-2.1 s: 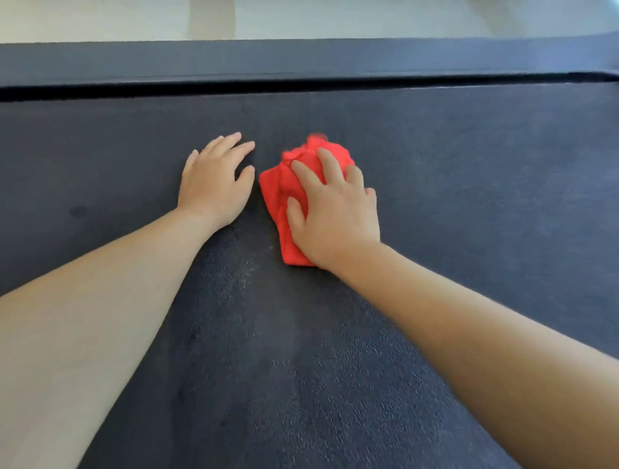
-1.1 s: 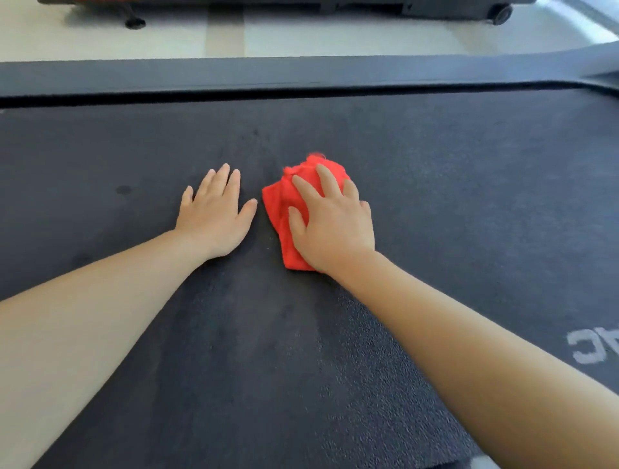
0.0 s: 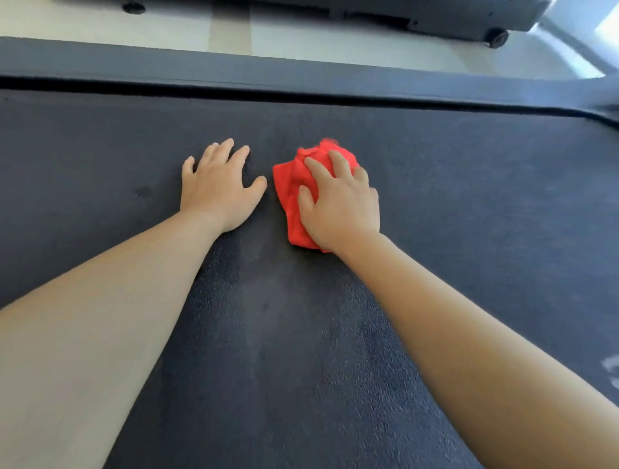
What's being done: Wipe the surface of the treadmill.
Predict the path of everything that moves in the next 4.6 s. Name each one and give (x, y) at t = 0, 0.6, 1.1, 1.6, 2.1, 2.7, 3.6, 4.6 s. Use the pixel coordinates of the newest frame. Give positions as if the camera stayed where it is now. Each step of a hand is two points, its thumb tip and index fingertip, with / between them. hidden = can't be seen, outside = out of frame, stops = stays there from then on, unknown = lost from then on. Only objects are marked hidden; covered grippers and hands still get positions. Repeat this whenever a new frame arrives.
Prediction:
red cleaning cloth: (317, 194) (306, 290) (282, 221) (263, 129) (248, 207) (182, 219) (194, 143) (146, 373)
left hand: (260, 175)/(244, 144) (246, 238)/(242, 203) (218, 183)/(215, 152) (218, 160)/(215, 134) (202, 185)/(202, 154) (128, 174)/(134, 137) (138, 153)/(141, 125) (24, 427)/(61, 351)
right hand: (304, 183)/(306, 156) (288, 283)/(293, 238) (259, 210)/(261, 173) (247, 116)/(251, 94) (234, 198)/(240, 168) (157, 202)/(175, 168) (174, 133)/(186, 108) (111, 369)/(140, 311)

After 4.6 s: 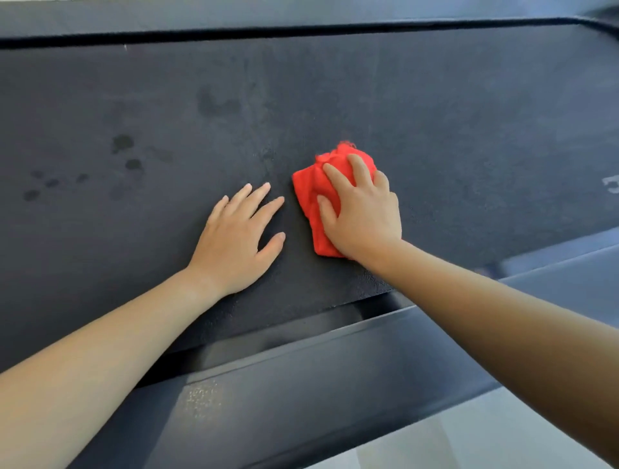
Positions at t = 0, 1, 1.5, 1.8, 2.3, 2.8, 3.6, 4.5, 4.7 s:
red cleaning cloth: (338, 199) (426, 227) (357, 221) (288, 259) (245, 163) (236, 83) (239, 126) (201, 189) (199, 169)
left hand: (280, 233)/(279, 197) (371, 235)/(373, 195) (278, 258)/(275, 218) (214, 263)/(208, 220) (186, 165)/(175, 131) (198, 110)/(198, 86) (195, 116)/(191, 94) (141, 229)/(126, 189) (118, 183)/(106, 151)
right hand: (321, 196)/(325, 165) (417, 218)/(418, 188) (343, 217)/(335, 186) (268, 256)/(264, 218) (223, 152)/(227, 123) (220, 70)/(225, 47) (220, 114)/(225, 92) (174, 176)/(178, 145) (174, 156)/(179, 126)

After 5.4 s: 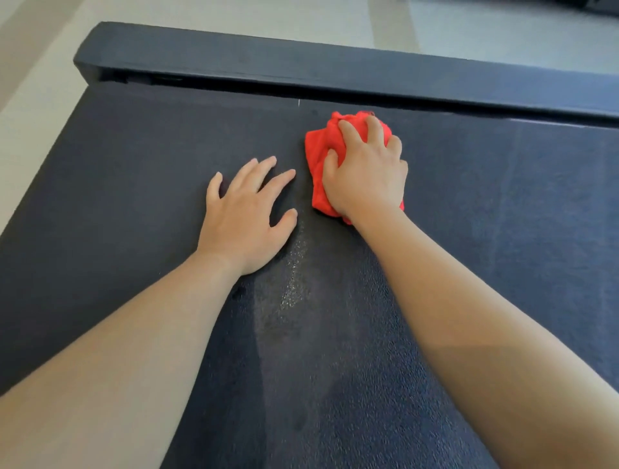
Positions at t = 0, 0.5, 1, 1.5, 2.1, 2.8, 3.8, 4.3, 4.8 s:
red cleaning cloth: (349, 165) (347, 141) (355, 329) (335, 443) outside (286, 228) (278, 168) (231, 223) (253, 147)
left hand: (292, 209)/(292, 169) (293, 210)/(294, 171) (279, 256)/(273, 215) outside/(240, 396) (228, 453)/(229, 384) (221, 197)/(225, 162) (220, 193)/(214, 156) (166, 171)/(176, 137) (167, 174)/(178, 139)
right hand: (335, 149)/(345, 120) (333, 128)/(340, 101) (327, 324)/(336, 274) (305, 439)/(314, 371) outside/(312, 430) (266, 212)/(279, 175) (260, 155)/(272, 128) (211, 205)/(228, 169) (233, 129)/(251, 102)

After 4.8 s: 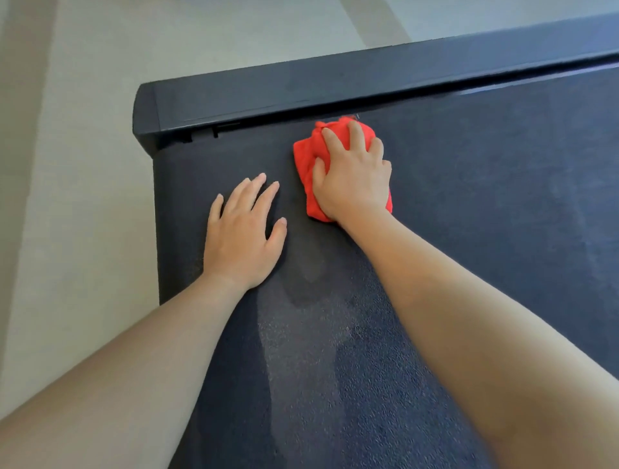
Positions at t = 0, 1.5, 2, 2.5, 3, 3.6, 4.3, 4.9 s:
red cleaning cloth: (339, 169) (326, 384) (384, 449) (400, 398) outside outside (336, 373) (358, 335)
left hand: (280, 218)/(273, 182) (271, 282)/(281, 230) (311, 397)/(330, 329) (313, 402)/(332, 334) (312, 407)/(342, 362) (265, 373)/(299, 341) (290, 280)/(320, 254) (295, 275)/(325, 252)
right hand: (320, 159)/(325, 129) (310, 368)/(343, 331) (370, 430)/(409, 395) (387, 379)/(418, 346) outside outside (322, 350)/(360, 319) (342, 313)/(377, 286)

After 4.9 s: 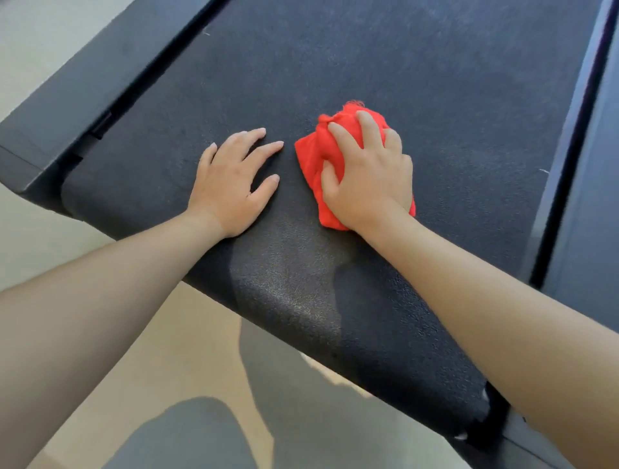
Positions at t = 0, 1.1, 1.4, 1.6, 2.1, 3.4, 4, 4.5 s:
red cleaning cloth: (349, 167) (229, 191) (156, 176) (139, 162) (114, 156) (57, 123) outside outside
left hand: (273, 174)/(278, 141) (132, 182)/(158, 149) (68, 143)/(93, 112) (56, 137)/(73, 102) (61, 141)/(81, 108) outside outside outside
right hand: (328, 161)/(332, 124) (203, 174)/(218, 140) (125, 160)/(142, 128) (111, 144)/(129, 113) (95, 136)/(122, 110) (38, 109)/(56, 67) outside outside

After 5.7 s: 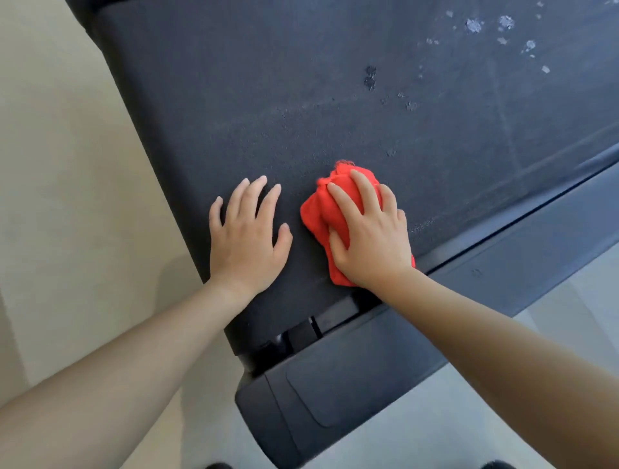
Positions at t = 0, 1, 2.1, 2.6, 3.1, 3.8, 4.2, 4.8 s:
red cleaning cloth: (350, 225) (327, 224) (255, 246) (267, 183) (216, 76) (200, 92) (151, 52) (238, 70)
left hand: (281, 226)/(273, 192) (266, 235)/(256, 199) (185, 264)/(171, 228) (193, 163)/(168, 131) (164, 135)/(136, 111) (166, 136)/(139, 110) (165, 136)/(137, 110) (177, 67)/(161, 37)
right hand: (334, 229)/(332, 187) (312, 229)/(309, 184) (229, 250)/(213, 202) (247, 178)/(238, 132) (196, 68)/(186, 29) (181, 87)/(158, 47) (135, 53)/(116, 13) (220, 63)/(207, 21)

